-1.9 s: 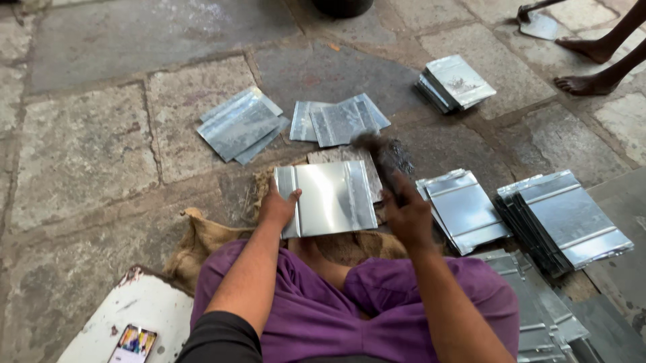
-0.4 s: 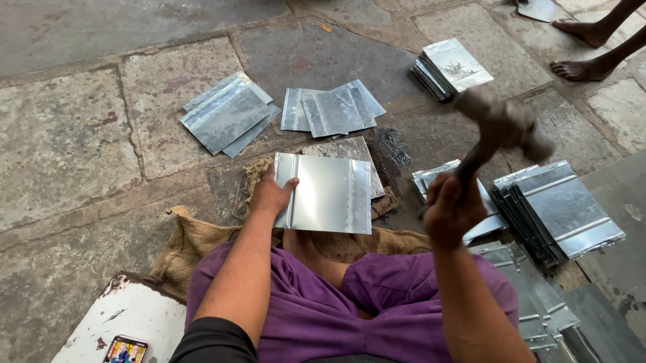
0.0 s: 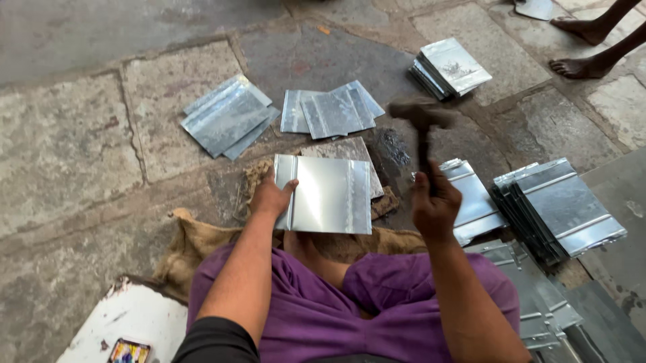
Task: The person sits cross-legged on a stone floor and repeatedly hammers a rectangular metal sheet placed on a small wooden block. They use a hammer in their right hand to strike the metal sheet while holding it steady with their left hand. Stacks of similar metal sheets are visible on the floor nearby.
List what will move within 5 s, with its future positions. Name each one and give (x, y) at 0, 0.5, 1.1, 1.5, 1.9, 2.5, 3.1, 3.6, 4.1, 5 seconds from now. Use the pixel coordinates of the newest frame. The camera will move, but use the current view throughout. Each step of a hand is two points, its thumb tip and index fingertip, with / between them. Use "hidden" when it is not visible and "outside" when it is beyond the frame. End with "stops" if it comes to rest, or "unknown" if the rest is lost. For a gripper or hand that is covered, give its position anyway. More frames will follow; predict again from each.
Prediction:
ball-peen hammer: (423, 143) (399, 150) (428, 128) (373, 160) (370, 177) (398, 170) (489, 161) (385, 188) (445, 162) (418, 200)
shiny ridged metal sheet: (323, 195) (323, 196) (320, 194) (320, 198) (320, 197) (322, 189) (306, 174) (304, 172) (306, 173) (335, 181)
left hand: (297, 183)/(269, 167) (297, 184)/(269, 170) (293, 184)/(269, 179) (293, 186)/(266, 180) (293, 186)/(265, 180) (294, 183)/(267, 178) (279, 171)/(254, 174) (279, 172)/(248, 172) (281, 170)/(253, 169) (279, 191)/(294, 169)
right hand: (417, 180)/(421, 164) (395, 180)/(398, 168) (414, 167)/(419, 152) (382, 183)/(385, 169) (380, 192)/(379, 180) (394, 198)/(395, 191) (452, 197)/(455, 179) (385, 217)/(386, 207) (434, 200)/(434, 190) (415, 212)/(412, 221)

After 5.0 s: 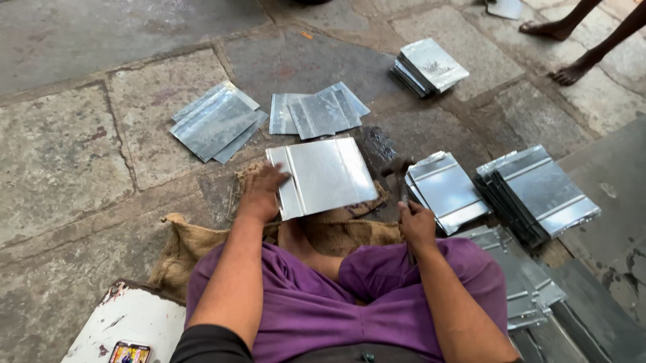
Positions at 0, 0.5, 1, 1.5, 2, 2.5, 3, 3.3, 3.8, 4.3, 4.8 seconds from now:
ball-peen hammer: (402, 192) (394, 174) (385, 181) (357, 198) (450, 163) (352, 165) (423, 167) (362, 200) (439, 150) (369, 178) (377, 188)
shiny ridged metal sheet: (322, 177) (316, 177) (301, 175) (298, 174) (306, 179) (306, 182) (298, 172) (296, 174) stops
left hand: (268, 189)/(282, 167) (285, 179)/(271, 182) (283, 175)/(252, 180) (281, 177)/(250, 177) (285, 179)/(257, 179) (285, 181)/(258, 183) (277, 174)/(252, 180) (276, 176)/(252, 180) (277, 178)/(254, 176) (274, 179)/(252, 177) (263, 172)/(255, 175)
right hand: (400, 203)/(397, 212) (395, 199)/(397, 192) (386, 201)/(390, 187) (367, 212)/(369, 198) (406, 179)/(410, 170) (357, 184)/(358, 175) (401, 195)/(406, 180) (369, 221)/(372, 208) (410, 177)/(414, 163) (371, 197)/(377, 185) (380, 206)/(386, 201)

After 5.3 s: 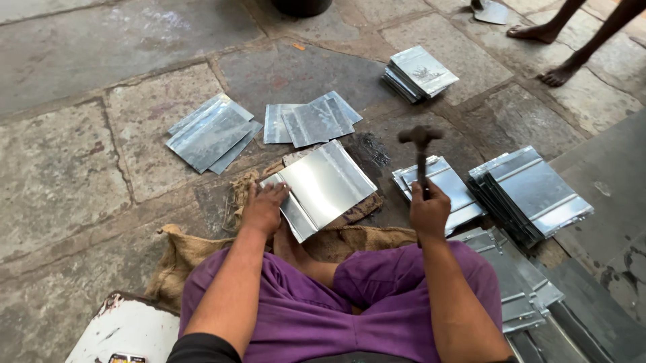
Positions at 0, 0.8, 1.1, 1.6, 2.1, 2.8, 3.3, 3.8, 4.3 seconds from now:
ball-peen hammer: (421, 166) (392, 165) (419, 167) (422, 167) (420, 169) (389, 178) (520, 148) (474, 103) (378, 158)
shiny ridged metal sheet: (319, 190) (320, 194) (327, 176) (285, 137) (312, 180) (313, 190) (286, 176) stops
left hand: (271, 211)/(290, 188) (273, 217)/(295, 193) (292, 197)/(298, 191) (302, 157)/(293, 159) (342, 199)/(322, 175) (285, 188)/(262, 183) (264, 172)/(230, 170) stops
right hand: (414, 184)/(416, 182) (392, 186)/(396, 180) (411, 182)/(408, 183) (414, 181)/(410, 181) (411, 184)/(407, 185) (386, 198)/(389, 187) (459, 163)/(458, 161) (445, 150)/(453, 124) (380, 174)/(380, 172)

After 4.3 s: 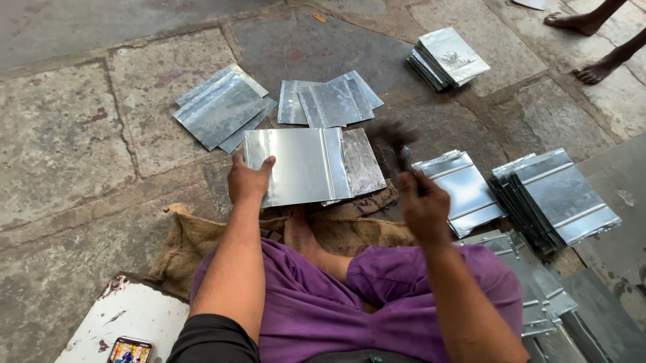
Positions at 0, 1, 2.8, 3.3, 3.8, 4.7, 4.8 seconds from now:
ball-peen hammer: (402, 159) (379, 187) (564, 222) (469, 142) (393, 165) (421, 150) (390, 166)
shiny ridged metal sheet: (297, 167) (296, 167) (297, 184) (298, 185) (297, 186) (297, 191) (297, 193)
left hand: (275, 160)/(242, 157) (274, 161)/(243, 156) (273, 171)/(244, 171) (275, 174)/(243, 168) (274, 174)/(242, 170) (273, 178)/(241, 174) (273, 179)/(241, 175)
right hand: (403, 178)/(402, 175) (386, 203)/(387, 203) (522, 214)/(520, 192) (458, 179)/(456, 157) (389, 185)/(389, 182) (409, 174)/(402, 167) (387, 178)/(385, 172)

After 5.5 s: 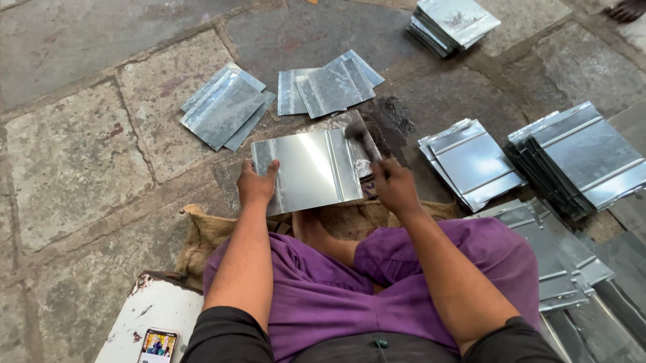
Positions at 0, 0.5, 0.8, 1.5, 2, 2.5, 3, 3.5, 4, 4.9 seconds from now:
ball-peen hammer: (370, 149) (410, 144) (413, 128) (417, 147) (392, 173) (384, 177) (384, 173) (405, 185) (419, 171) (401, 175)
shiny ridged metal sheet: (307, 171) (311, 169) (312, 169) (309, 169) (309, 174) (308, 170) (306, 168) (308, 131) (326, 153) (315, 147)
left hand: (278, 162)/(256, 166) (282, 159)/(253, 162) (282, 158)/(256, 162) (278, 161)/(255, 166) (275, 165)/(255, 171) (273, 164)/(253, 172) (270, 163)/(254, 172) (271, 151)/(274, 149) (283, 165)/(276, 162) (282, 160)/(275, 161)
right hand: (377, 160)/(380, 158) (404, 161)/(403, 154) (418, 154)/(415, 145) (409, 174)/(409, 158) (392, 189)/(392, 178) (385, 193)/(383, 185) (393, 186)/(395, 193) (410, 181)/(404, 189) (425, 172)/(416, 181) (397, 184)/(395, 187)

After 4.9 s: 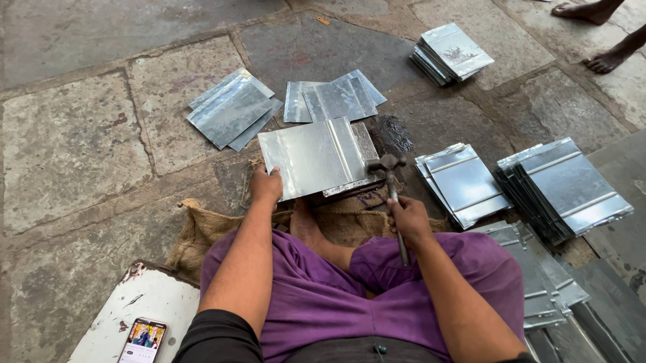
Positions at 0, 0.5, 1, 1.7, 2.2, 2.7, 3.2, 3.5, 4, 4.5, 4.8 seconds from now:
ball-peen hammer: (393, 192) (561, 180) (412, 161) (392, 177) (401, 169) (403, 169) (422, 164) (396, 156) (387, 173) (400, 172) (386, 177)
shiny ridged metal sheet: (312, 158) (300, 158) (298, 156) (299, 158) (300, 160) (302, 161) (302, 163) (300, 162) (300, 164) stops
left hand: (278, 167)/(271, 167) (275, 162)/(256, 164) (272, 161)/(255, 164) (273, 161)/(257, 161) (273, 162)/(258, 160) (274, 164)/(259, 163) (274, 166)/(258, 166) stops
right hand: (389, 199)/(386, 202) (479, 190)/(494, 173) (403, 191)/(407, 180) (391, 194)/(396, 181) (393, 190)/(398, 178) (393, 186)/(396, 181) (407, 184)/(409, 176) (394, 183)/(396, 176) (388, 197)/(392, 187) (400, 196)/(404, 183) (384, 195)/(390, 183)

